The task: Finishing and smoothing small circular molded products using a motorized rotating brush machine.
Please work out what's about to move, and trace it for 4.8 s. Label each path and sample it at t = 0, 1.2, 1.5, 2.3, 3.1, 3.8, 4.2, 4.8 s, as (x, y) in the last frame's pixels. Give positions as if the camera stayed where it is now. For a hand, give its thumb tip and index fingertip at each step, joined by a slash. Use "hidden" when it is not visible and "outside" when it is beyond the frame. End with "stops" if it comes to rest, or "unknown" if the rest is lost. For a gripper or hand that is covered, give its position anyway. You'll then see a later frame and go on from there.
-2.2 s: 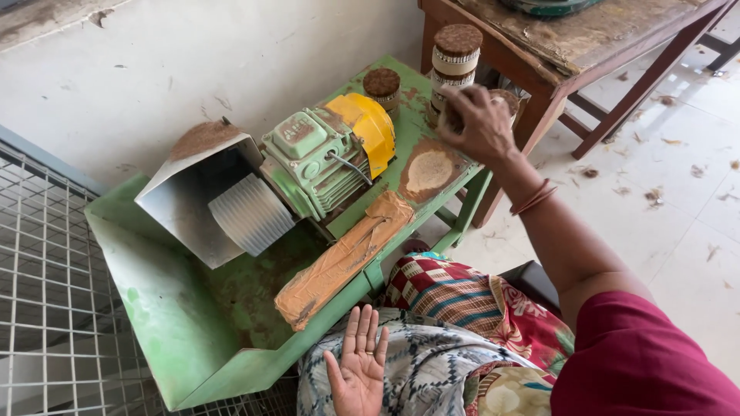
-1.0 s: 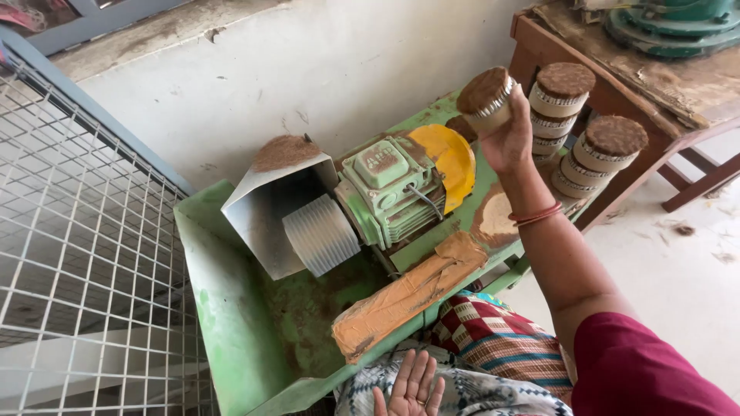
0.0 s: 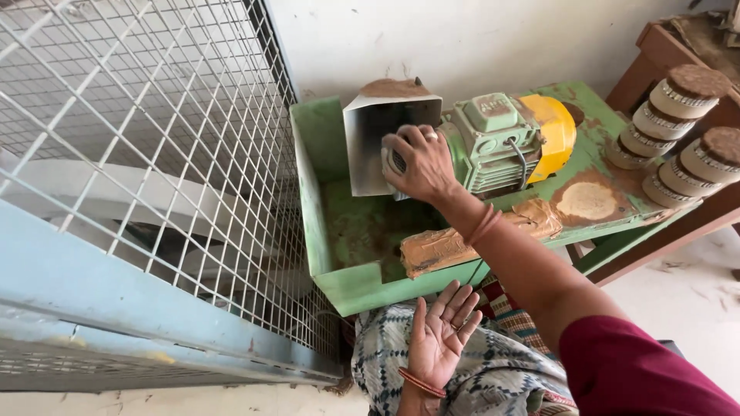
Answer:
round brown-topped molded disc with white rim: (399, 158) (399, 145) (418, 185) (404, 139) (404, 146) (410, 157) (408, 152) (410, 150)
right hand: (389, 169)/(388, 140) (386, 154)/(385, 125) (403, 191)/(401, 164) (389, 150)/(389, 119) (389, 157)/(388, 125) (393, 162)/(394, 134) stops

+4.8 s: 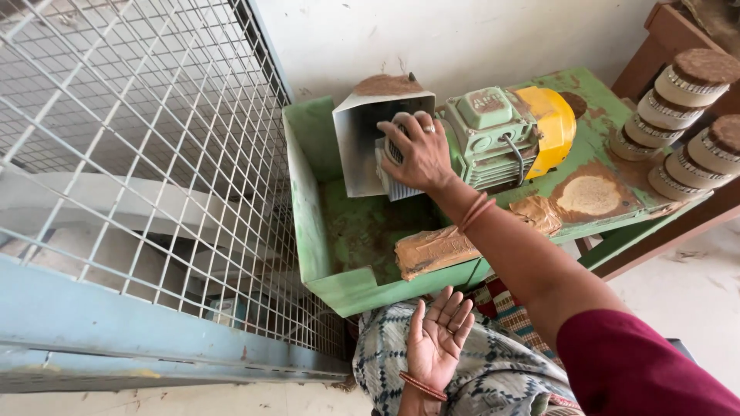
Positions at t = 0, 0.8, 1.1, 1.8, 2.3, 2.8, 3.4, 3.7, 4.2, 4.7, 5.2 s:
round brown-topped molded disc with white rim: (399, 146) (394, 135) (405, 185) (410, 198) (405, 164) (391, 133) (394, 136) (413, 189) (389, 150) (403, 129) (410, 175)
right hand: (381, 157)/(380, 126) (380, 146)/(376, 115) (393, 197)/(384, 165) (399, 208)/(387, 179) (394, 179)/(387, 150) (376, 145)/(374, 114) (379, 149)/(376, 115) (398, 194)/(392, 162) (375, 159)/(371, 126) (390, 142)/(386, 110) (398, 191)/(389, 158)

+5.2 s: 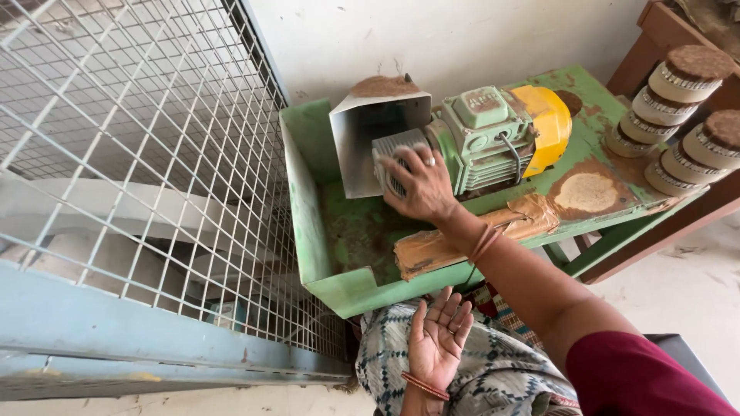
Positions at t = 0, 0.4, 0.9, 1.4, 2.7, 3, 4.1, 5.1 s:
round brown-topped molded disc with white rim: (399, 178) (390, 180) (394, 136) (402, 153) (398, 153) (400, 167) (431, 286) (595, 166)
left hand: (421, 304)/(448, 291) (419, 304)/(446, 290) (419, 303)/(446, 290) (421, 305)/(448, 293) (424, 307)/(449, 293) (423, 306)/(448, 293) (405, 301)/(429, 278) (422, 296)/(468, 276)
right hand: (388, 194)/(378, 162) (373, 187)/(369, 158) (380, 147)/(378, 114) (383, 162)/(381, 133) (381, 163)/(375, 134) (388, 176)/(384, 144) (439, 263)/(408, 254) (572, 177)/(587, 138)

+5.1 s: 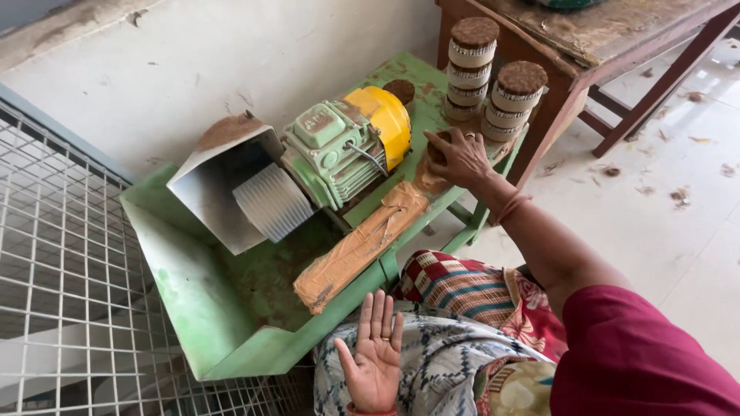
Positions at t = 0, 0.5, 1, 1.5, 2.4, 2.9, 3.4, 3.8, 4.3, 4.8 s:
round brown-topped molded disc with white rim: (442, 153) (435, 163) (453, 142) (446, 147) (468, 116) (439, 157) (443, 147) (510, 72) (528, 86) (528, 86)
round brown-topped molded disc with white rim: (399, 91) (399, 91) (399, 91) (399, 91) (399, 91) (399, 91) (399, 91) (399, 91) (399, 91) (444, 152)
left hand: (332, 337)/(369, 296) (334, 335)/(369, 298) (334, 334)/(367, 300) (336, 332)/(367, 299) (340, 331)/(371, 302) (341, 330)/(370, 299) (340, 333)/(369, 303) (343, 334)/(372, 307) (350, 336)/(378, 310) (347, 326)/(374, 302)
right hand: (429, 167)/(426, 130) (428, 184)/(424, 140) (432, 162)/(437, 125) (434, 170)/(430, 130) (454, 129)/(460, 85) (429, 175)/(437, 129) (437, 170)/(431, 131) (490, 88)/(506, 41) (426, 128)/(407, 101) (444, 179)/(467, 128)

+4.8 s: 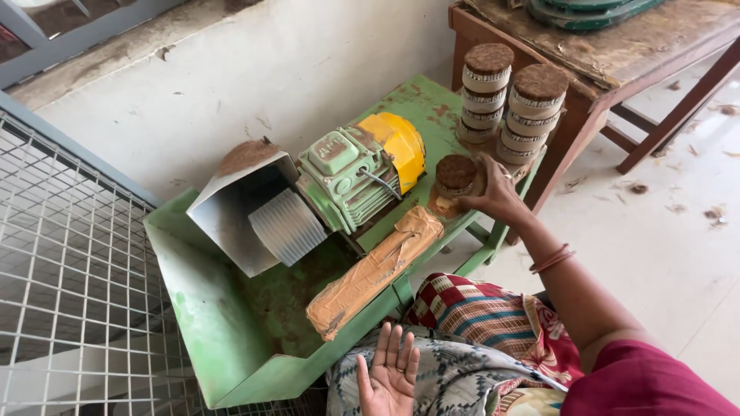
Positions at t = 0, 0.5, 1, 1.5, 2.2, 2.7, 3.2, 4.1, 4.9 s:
round brown-topped molded disc with white rim: (457, 178) (471, 202) (348, 291) (256, 248) (257, 267) (249, 242) (263, 270) (251, 254) (267, 309)
left hand: (358, 353)/(386, 329) (365, 379)/(391, 348) (359, 402)/(384, 368) (347, 405)/(373, 370) (345, 403)/(370, 370) (348, 401)/(372, 370) stops
right hand: (457, 203)/(480, 151) (480, 210)/(465, 175) (362, 249)/(343, 242) (249, 258)/(239, 232) (249, 270)/(237, 250) (242, 252)/(230, 229) (255, 272)/(242, 252) (244, 258)/(227, 236) (265, 307)/(245, 286)

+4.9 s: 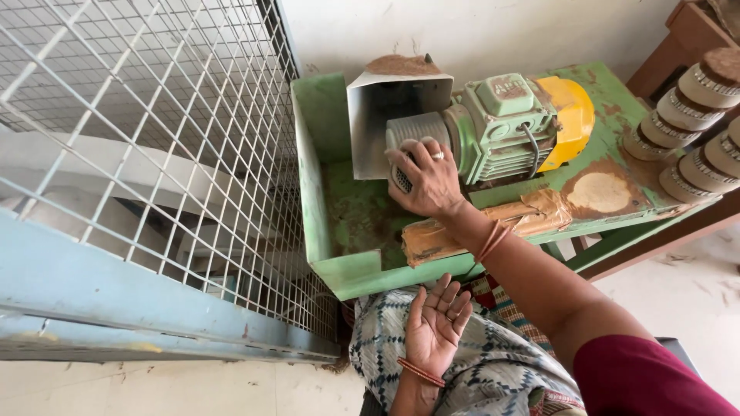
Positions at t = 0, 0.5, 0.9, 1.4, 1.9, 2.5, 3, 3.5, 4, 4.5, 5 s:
round brown-topped molded disc with white rim: (406, 176) (418, 126) (416, 139) (412, 168) (434, 157) (420, 141) (412, 119) (410, 170) (417, 180) (412, 129) (407, 118)
right hand: (392, 179)/(390, 151) (401, 129)/(403, 102) (399, 142)/(400, 114) (399, 172)/(396, 142) (419, 162)/(419, 133) (406, 145)/(406, 115) (399, 128)/(398, 95) (398, 180)/(390, 151) (408, 189)/(401, 159) (396, 134)/(397, 102) (394, 125)/(392, 94)

